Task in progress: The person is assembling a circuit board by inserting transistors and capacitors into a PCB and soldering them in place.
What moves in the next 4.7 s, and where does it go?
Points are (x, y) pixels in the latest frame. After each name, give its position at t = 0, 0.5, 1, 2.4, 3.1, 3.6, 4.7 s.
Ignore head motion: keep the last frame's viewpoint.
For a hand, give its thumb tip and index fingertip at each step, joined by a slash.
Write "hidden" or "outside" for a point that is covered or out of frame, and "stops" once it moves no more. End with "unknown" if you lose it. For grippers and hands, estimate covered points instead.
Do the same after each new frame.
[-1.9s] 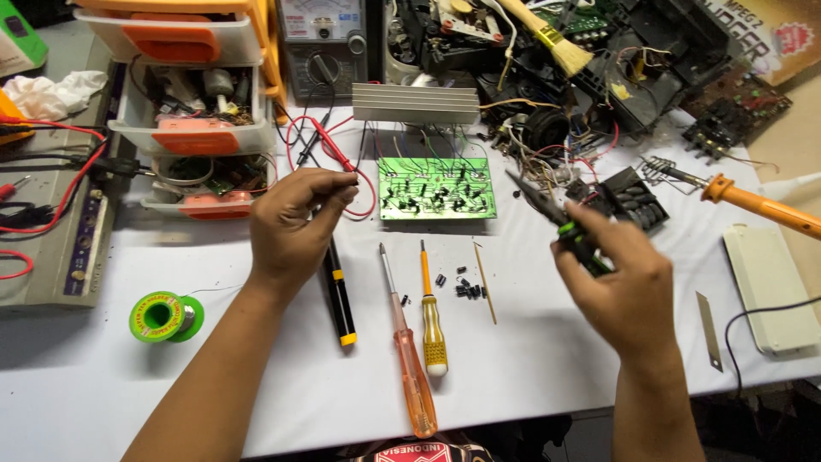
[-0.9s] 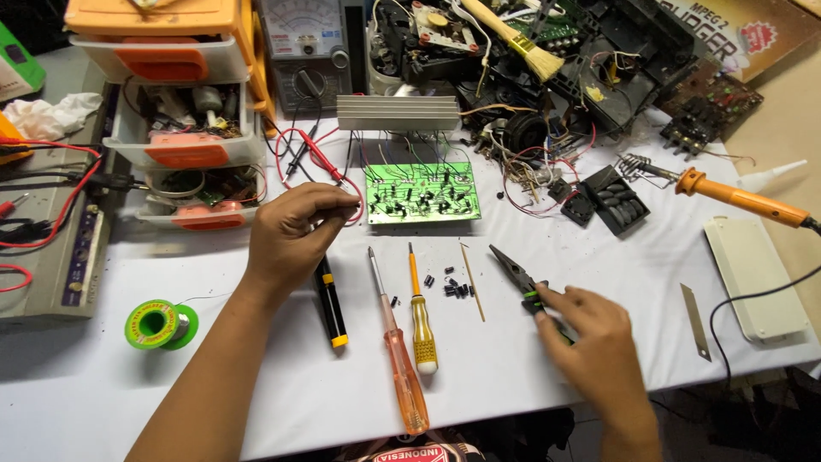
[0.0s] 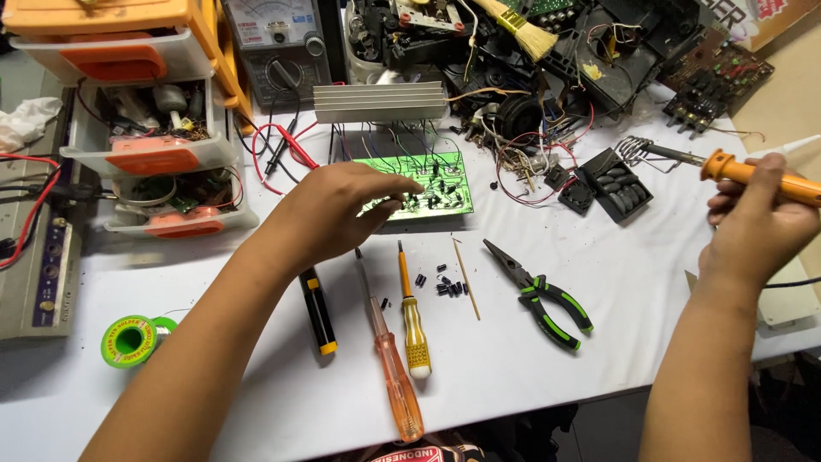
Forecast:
orange soldering iron: (744, 173) (742, 254) (601, 262) (509, 262) (507, 252) stops
left hand: (390, 202)/(418, 191) (400, 199)/(426, 177) (403, 200)/(425, 184) stops
right hand: (777, 155)/(746, 169) (742, 270)/(761, 251) (598, 264)/(608, 253) (498, 258)/(507, 253) (497, 248)/(506, 241) stops

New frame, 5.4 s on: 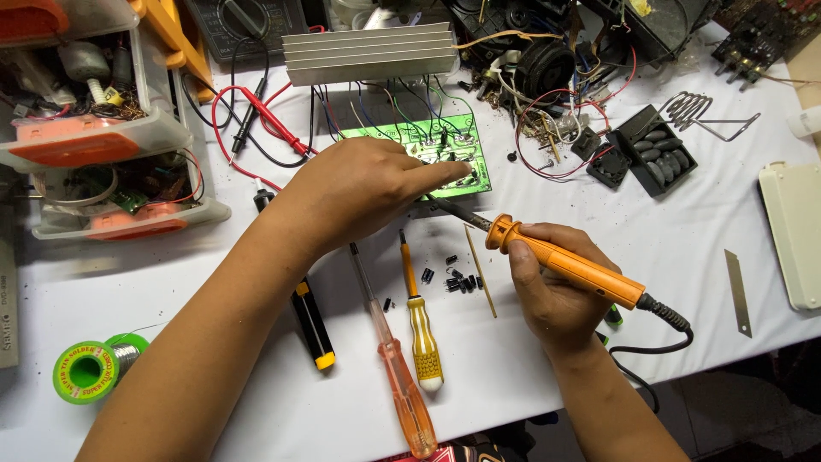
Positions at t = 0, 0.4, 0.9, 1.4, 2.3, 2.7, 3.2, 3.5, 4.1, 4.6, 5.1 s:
orange soldering iron: (532, 248) (539, 247) (566, 250) (555, 237) (549, 241) (579, 236) (618, 279) (577, 280) (553, 248) (541, 244) (536, 245)
left hand: (412, 177)/(451, 172) (411, 179)/(438, 162) (406, 171)/(419, 165) (483, 244)/(505, 241) (495, 242)/(500, 240) (438, 194)/(441, 192) (386, 186)/(379, 198) (385, 186)/(381, 195) (399, 188)/(414, 190) stops
right hand: (526, 242)/(531, 233) (531, 237)/(537, 230) (556, 237)/(566, 230) (493, 255)/(535, 243) (501, 258)/(534, 247) (558, 257)/(567, 230) (635, 296)/(619, 263) (587, 293)/(576, 267) (559, 250)/(542, 235) (550, 247)/(533, 231) (543, 247)/(527, 230)

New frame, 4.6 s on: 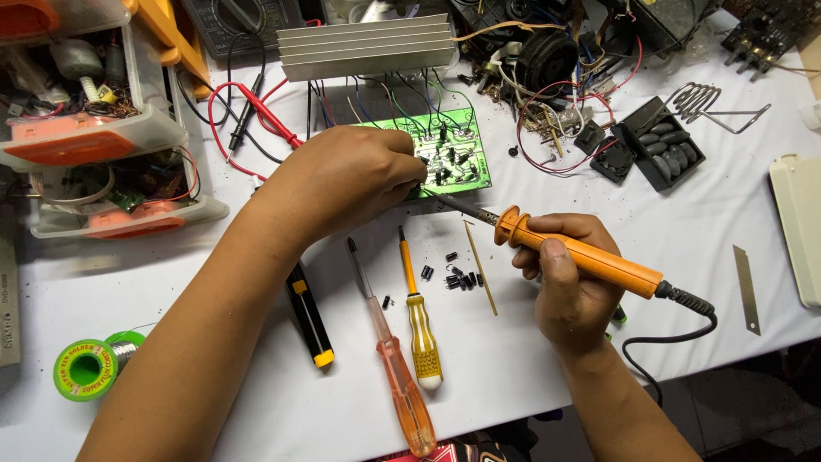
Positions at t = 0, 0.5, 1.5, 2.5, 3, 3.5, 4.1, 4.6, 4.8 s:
orange soldering iron: (541, 240) (537, 241) (536, 242) (535, 241) (536, 242) (539, 250) (523, 254) (516, 261) (517, 262)
right hand: (551, 243)/(533, 226) (543, 243)/(527, 226) (545, 243)/(528, 227) (545, 242)/(529, 228) (545, 243)/(528, 227) (550, 251)/(534, 234) (531, 258)/(518, 244) (517, 265)/(511, 246) (516, 265)/(510, 249)

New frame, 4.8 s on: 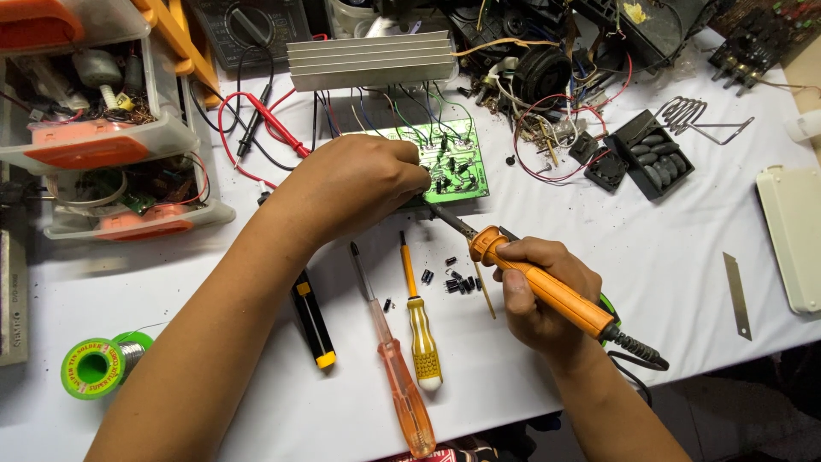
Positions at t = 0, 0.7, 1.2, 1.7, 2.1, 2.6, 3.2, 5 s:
orange soldering iron: (513, 266) (511, 266) (511, 266) (518, 268) (544, 269) (606, 267) (627, 279) outside
left hand: (399, 188)/(415, 192) (398, 187)/(415, 192) (394, 187)/(414, 193) (393, 189)/(415, 192) (396, 189)/(415, 192) (390, 170)/(404, 169) (398, 222)/(424, 181) unknown
right hand: (513, 268)/(506, 253) (512, 270)/(503, 255) (509, 271)/(501, 256) (516, 275)/(508, 260) (550, 276)/(544, 262) (618, 274)/(610, 256) (628, 274)/(613, 250) outside

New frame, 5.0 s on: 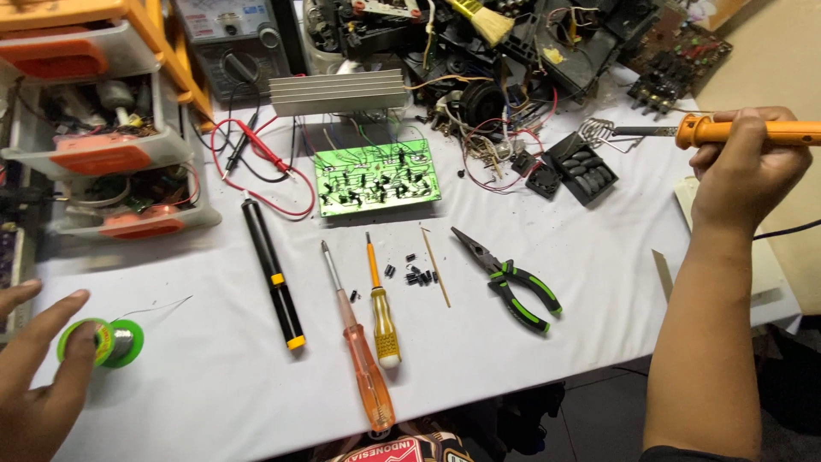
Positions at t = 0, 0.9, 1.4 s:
orange soldering iron: (725, 131) (674, 154) (674, 154)
right hand: (747, 115)/(728, 129) (689, 169)/(690, 172) (591, 200)/(580, 194)

